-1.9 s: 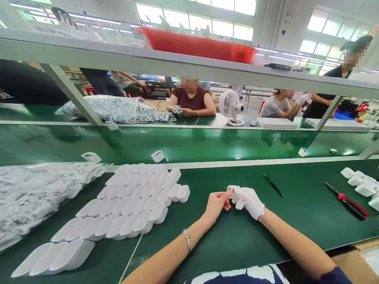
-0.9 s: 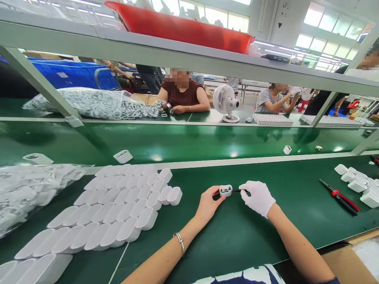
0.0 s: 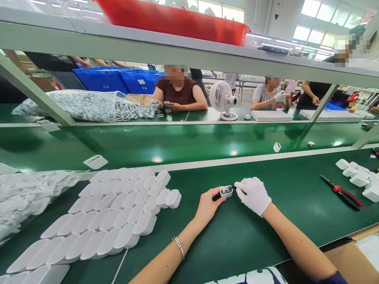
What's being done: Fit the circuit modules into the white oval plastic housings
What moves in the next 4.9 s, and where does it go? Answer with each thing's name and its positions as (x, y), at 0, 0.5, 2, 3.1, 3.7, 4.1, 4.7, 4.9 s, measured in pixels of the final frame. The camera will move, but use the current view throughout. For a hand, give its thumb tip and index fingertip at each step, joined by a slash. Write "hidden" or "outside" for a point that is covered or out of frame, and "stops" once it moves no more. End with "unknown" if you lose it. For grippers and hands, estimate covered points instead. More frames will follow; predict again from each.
white oval housing with circuit module: (226, 191) (223, 195) (215, 177) (187, 173) stops
black tweezers: (236, 186) (236, 187) hidden (237, 183) (244, 182) (247, 181) hidden hidden
white oval plastic housing: (174, 198) (174, 198) (174, 198) (174, 198) (174, 198) (174, 198) (196, 191) (203, 189)
white oval plastic housing: (163, 197) (163, 197) (163, 197) (163, 197) (163, 197) (163, 197) (172, 192) (185, 188)
left hand: (226, 198)/(228, 188) (226, 201)/(230, 192) (220, 201)/(215, 179) (214, 195)/(217, 201) (216, 194)/(220, 199) (214, 197)/(219, 200) (181, 201)/(189, 192) (212, 197)/(217, 185)
right hand: (239, 188)/(237, 189) (243, 186)/(238, 186) (225, 177)/(222, 171) (241, 186)/(235, 179) (242, 186)/(243, 187) (247, 183)/(244, 182) (258, 177)/(256, 168) (259, 167)/(260, 159)

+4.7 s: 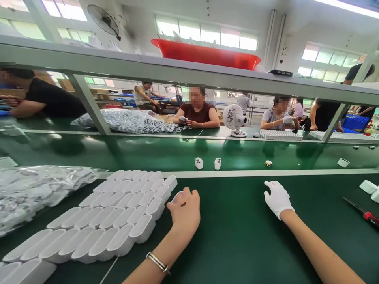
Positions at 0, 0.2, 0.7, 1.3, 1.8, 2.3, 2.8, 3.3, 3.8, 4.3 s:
white oval plastic housing: (199, 201) (206, 200) (223, 196) (229, 203) (232, 203) (232, 203) (232, 205) (242, 217) (245, 197) (243, 205)
white oval plastic housing: (176, 199) (189, 196) (216, 191) (220, 203) (224, 208) (226, 208) (226, 209) (233, 212) (223, 204) (223, 202)
small circuit module: (268, 163) (268, 163) (255, 163) (240, 205) (241, 205) (241, 204) (239, 207) (245, 220) (245, 204) (243, 212)
left hand: (184, 208)/(193, 200) (217, 208)/(223, 196) (221, 204)/(211, 182) (227, 204)/(220, 192) (229, 207)/(225, 197) (229, 206)/(227, 199) (233, 209)/(228, 199) (241, 224)/(237, 203) (226, 210)/(225, 188) (242, 219)/(238, 202)
right hand: (268, 192)/(265, 183) (269, 181)/(269, 174) (253, 161)/(255, 161) (245, 218)/(248, 200) (244, 219)/(244, 203) (243, 216)/(243, 201) (239, 218)/(238, 201) (246, 229)/(233, 208) (248, 211)/(246, 188) (245, 221)/(244, 195)

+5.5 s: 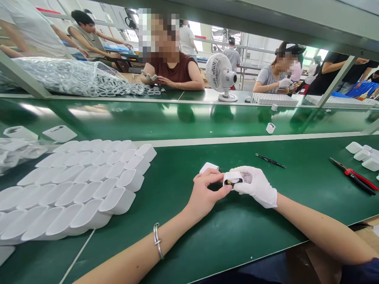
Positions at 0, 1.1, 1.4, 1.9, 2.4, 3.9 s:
white oval plastic housing: (233, 178) (233, 187) (230, 180) (260, 137) (254, 128) (230, 131)
left hand: (229, 183)/(231, 182) (229, 180)/(227, 191) (225, 175)/(226, 184) (212, 185)/(220, 165) (209, 182)/(219, 161) (214, 183)/(216, 161)
right hand: (231, 187)/(229, 175) (230, 178)/(221, 184) (229, 186)/(220, 174) (257, 135)/(258, 138) (252, 132)/(252, 129) (203, 133)/(203, 127)

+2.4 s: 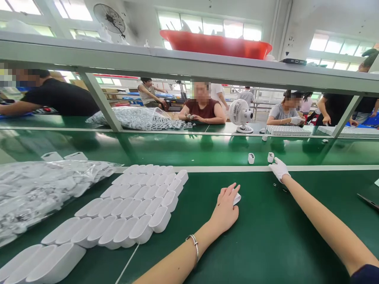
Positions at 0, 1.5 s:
white oval plastic housing: (271, 157) (249, 159)
white oval plastic housing: (236, 199) (235, 190)
right hand: (269, 160)/(269, 158) (226, 161)/(226, 156)

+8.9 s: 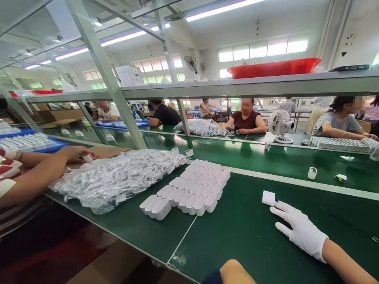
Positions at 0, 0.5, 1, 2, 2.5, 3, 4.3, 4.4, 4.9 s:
white oval plastic housing: (268, 198) (268, 198) (268, 198) (271, 200) (271, 201) (274, 208) (284, 224) (285, 214) (279, 219)
small circuit module: (340, 177) (340, 177) (340, 177) (304, 176) (298, 203) (293, 202) (291, 222) (291, 216) (290, 214)
right hand: (278, 224)/(271, 210) (280, 223)/(271, 209) (295, 197)/(287, 187) (296, 178)/(298, 176) (295, 217)/(288, 197) (287, 217)/(283, 203) (289, 223)/(280, 199) (290, 217)/(282, 198) (285, 234)/(275, 200)

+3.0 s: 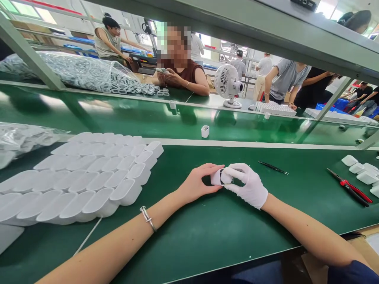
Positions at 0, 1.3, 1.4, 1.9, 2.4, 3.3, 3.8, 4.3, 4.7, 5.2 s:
black tweezers: (273, 167) (273, 167) (273, 167) (273, 167) (273, 167) (273, 167) (273, 167) (273, 167) (273, 167) (262, 165)
white oval plastic housing: (217, 177) (226, 189) (227, 181) (221, 186) (225, 174) (225, 179) (225, 177) (225, 179) (227, 183) (211, 168)
small circuit module: (226, 177) (222, 201) (224, 192) (221, 193) (219, 186) (219, 187) (219, 182) (221, 183) (221, 189) (208, 166)
left hand: (221, 185)/(225, 168) (224, 197)/(234, 178) (225, 193)/(231, 170) (231, 200)/(220, 159) (230, 192)/(223, 164) (230, 190)/(230, 172) (229, 184)/(230, 173) (226, 179)/(230, 175) (228, 182)/(227, 179) (209, 164)/(215, 165)
right hand: (228, 183)/(224, 172) (229, 189)/(222, 168) (230, 184)/(224, 167) (225, 201)/(217, 170) (226, 189)/(225, 165) (225, 189)/(218, 178) (226, 190)/(227, 159) (228, 179)/(222, 171) (226, 184)/(221, 175) (268, 168)/(265, 166)

